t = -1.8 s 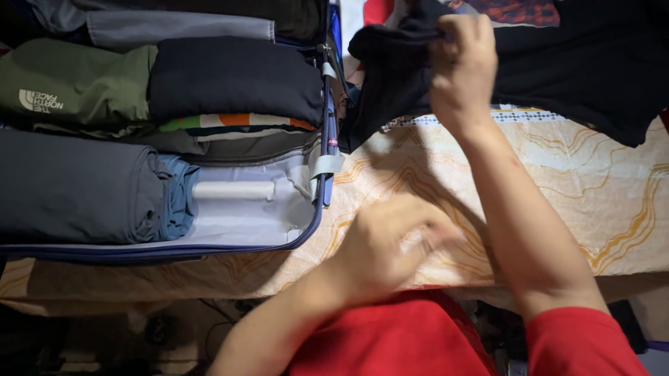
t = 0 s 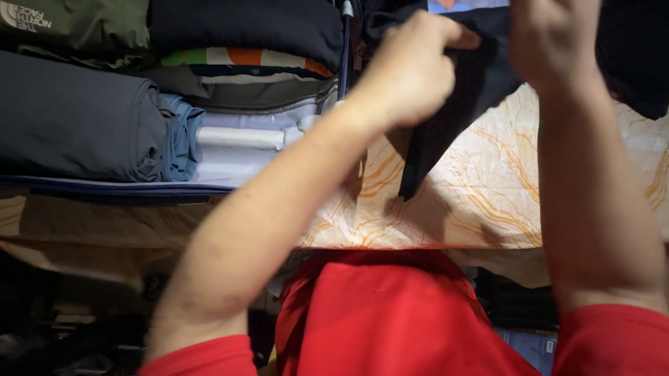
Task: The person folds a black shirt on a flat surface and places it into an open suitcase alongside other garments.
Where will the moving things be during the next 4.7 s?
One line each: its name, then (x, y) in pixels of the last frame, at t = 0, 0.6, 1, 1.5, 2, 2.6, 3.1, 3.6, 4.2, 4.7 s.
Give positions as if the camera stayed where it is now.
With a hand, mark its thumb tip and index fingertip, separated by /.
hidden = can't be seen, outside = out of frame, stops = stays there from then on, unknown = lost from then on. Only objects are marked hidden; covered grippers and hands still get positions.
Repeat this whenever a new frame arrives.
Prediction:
black printed T-shirt: (497, 47) (462, 40) (445, 64) (546, 21) (574, 6) (569, 3) (575, 10) (589, 4) (582, 40) (529, 58)
left hand: (440, 50)/(473, 28) (433, 50)/(429, 23) (423, 36)/(414, 27) (428, 63)/outside (420, 86)/(409, 11) (405, 85)/(420, 7) (419, 62)/(436, 22) (418, 76)/(423, 47) (418, 29)/(420, 27) (374, 4)/(388, 16)
right hand: (499, 13)/outside (441, 54)/(442, 43) (452, 36)/(443, 26) (441, 58)/(435, 43) (427, 92)/(428, 61) (432, 78)/(427, 64) (452, 76)/(452, 65) (474, 59)/(464, 58) (638, 44)/(622, 42) outside

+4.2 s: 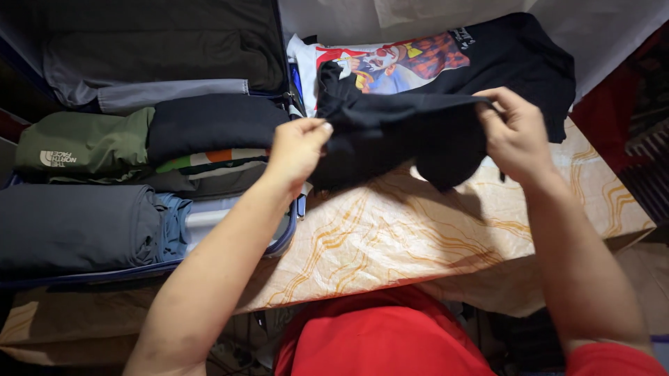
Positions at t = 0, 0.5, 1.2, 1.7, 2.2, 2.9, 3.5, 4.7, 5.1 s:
black printed T-shirt: (439, 110) (414, 126) (431, 197) (446, 159) (414, 112) (432, 102) (451, 125) (437, 157) (432, 150)
left hand: (331, 124)/(335, 122) (294, 117)/(307, 121) (194, 99)/(218, 106) outside (315, 42)/(298, 9) (398, 141)/(384, 135) (362, 178)/(351, 170) (340, 272)/(337, 231) (441, 182)/(439, 144)
right hand: (476, 105)/(468, 105) (522, 90)/(516, 99) (561, 101)/(560, 101) (551, 64)/(565, 55) (554, 65)/(577, 40) (434, 177)/(458, 183) (605, 186)/(622, 164) (582, 263)/(626, 213) (510, 149)/(523, 120)

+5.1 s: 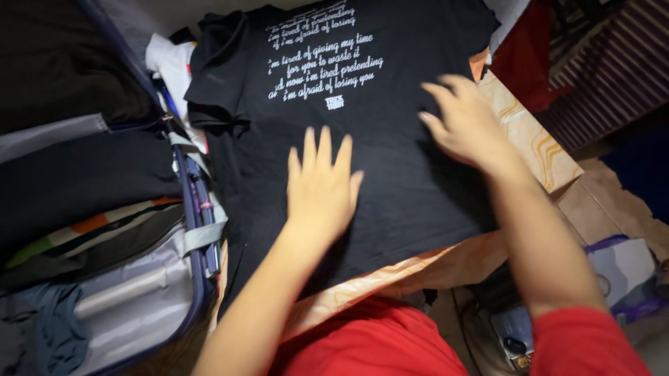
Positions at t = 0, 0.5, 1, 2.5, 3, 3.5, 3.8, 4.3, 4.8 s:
black printed T-shirt: (345, 141) (371, 129) (362, 135) (359, 144) (365, 129) (359, 133) (349, 132) (344, 126) (355, 129)
left hand: (361, 178)/(347, 137) (389, 128)/(378, 89) (387, 130)/(377, 94) (381, 133)/(368, 102) (382, 135)/(371, 102) (339, 98)/(322, 80) (240, 78)/(201, 63) (212, 53)/(205, 55) (339, 93)/(327, 71)
right hand: (424, 118)/(431, 83) (418, 92)/(432, 61) (505, 30)/(511, 33) (535, 70)/(559, 52) (433, 49)/(412, 43) (396, 52)/(379, 9) (385, 48)/(384, 18) (408, 31)/(400, 20) (376, 53)/(371, 22)

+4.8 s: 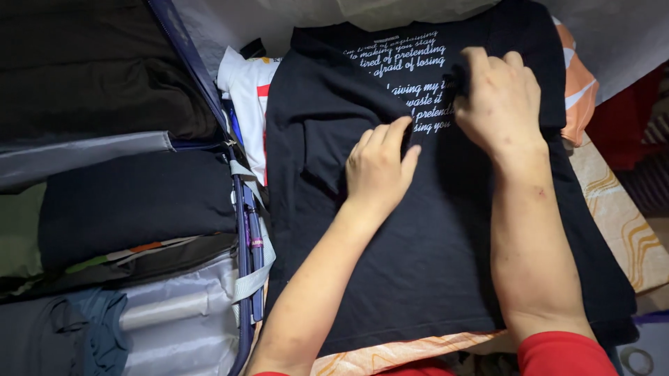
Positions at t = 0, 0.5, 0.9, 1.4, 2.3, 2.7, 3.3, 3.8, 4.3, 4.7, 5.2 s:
black printed T-shirt: (423, 183) (429, 186) (431, 185) (418, 180) (418, 194) (417, 194) (415, 194) (415, 190) (419, 194) (421, 193) (418, 203)
left hand: (416, 145)/(408, 120) (415, 142)/(401, 129) (414, 135)/(410, 125) (251, 119)/(265, 103) (380, 111)/(377, 94) (380, 111)/(375, 97) (386, 115)/(384, 97) (386, 116)/(385, 99) (391, 120)/(387, 93) (380, 141)/(381, 102) (367, 180)/(372, 166)
right hand: (464, 99)/(467, 64) (475, 68)/(471, 61) (486, 74)/(467, 68) (462, 78)/(454, 71) (401, 135)/(391, 119) (403, 126)/(398, 112) (402, 108)/(402, 100) (398, 106)/(399, 94) (400, 104)/(397, 89) (420, 85)/(422, 78) (461, 51)/(455, 43)

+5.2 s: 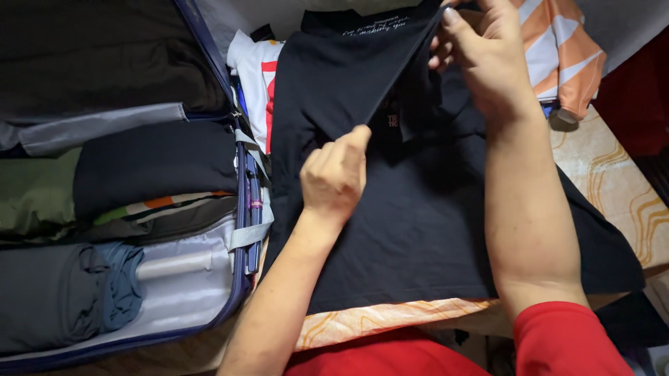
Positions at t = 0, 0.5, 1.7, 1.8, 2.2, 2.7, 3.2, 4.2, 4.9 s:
black printed T-shirt: (408, 162) (422, 161) (412, 161) (412, 161) (410, 162) (408, 162) (407, 164) (396, 154) (383, 147)
left hand: (359, 139)/(362, 124) (422, 133)/(397, 124) (392, 149)/(394, 140) (392, 149)/(395, 141) (387, 150)/(383, 143) (373, 139)/(368, 126) (400, 152)/(373, 135) (359, 132)/(353, 125) (339, 138)/(334, 131)
right hand: (447, 12)/(442, 6) (453, 13)/(445, 20) (475, 3)/(464, 7) (474, 3)/(462, 10) (452, 10)/(452, 9) outside/(459, 11) (432, 21)/(431, 11) (443, 21)/(435, 12) (377, 25)/(362, 17)

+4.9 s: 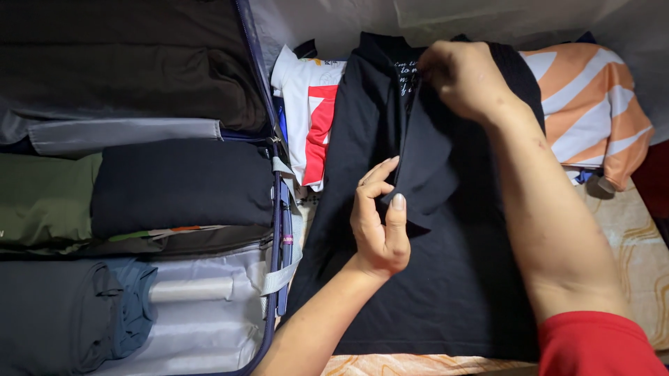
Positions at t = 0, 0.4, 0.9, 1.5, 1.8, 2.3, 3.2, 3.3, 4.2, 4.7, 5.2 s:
black printed T-shirt: (434, 204) (434, 205) (432, 203) (426, 212) (453, 240) (527, 374) (460, 261) (461, 264) (460, 260) (469, 252) (469, 259)
left hand: (398, 196)/(392, 187) (392, 199)/(389, 190) (397, 199)/(392, 188) (385, 202)/(379, 191) (366, 213)/(360, 197) (370, 210)/(367, 206) (415, 79)/(405, 75) (413, 79)/(403, 76) (413, 77)/(402, 82) (412, 77)/(402, 86) (412, 67)/(405, 75)
right hand: (435, 70)/(421, 61) (430, 64)/(421, 56) (408, 63)/(398, 57) (438, 63)/(425, 54) (507, 116)/(505, 106) outside (579, 236)/(585, 219) (581, 238)/(585, 221) (598, 248)/(589, 235) (644, 218)/(634, 206) (654, 273)/(650, 253)

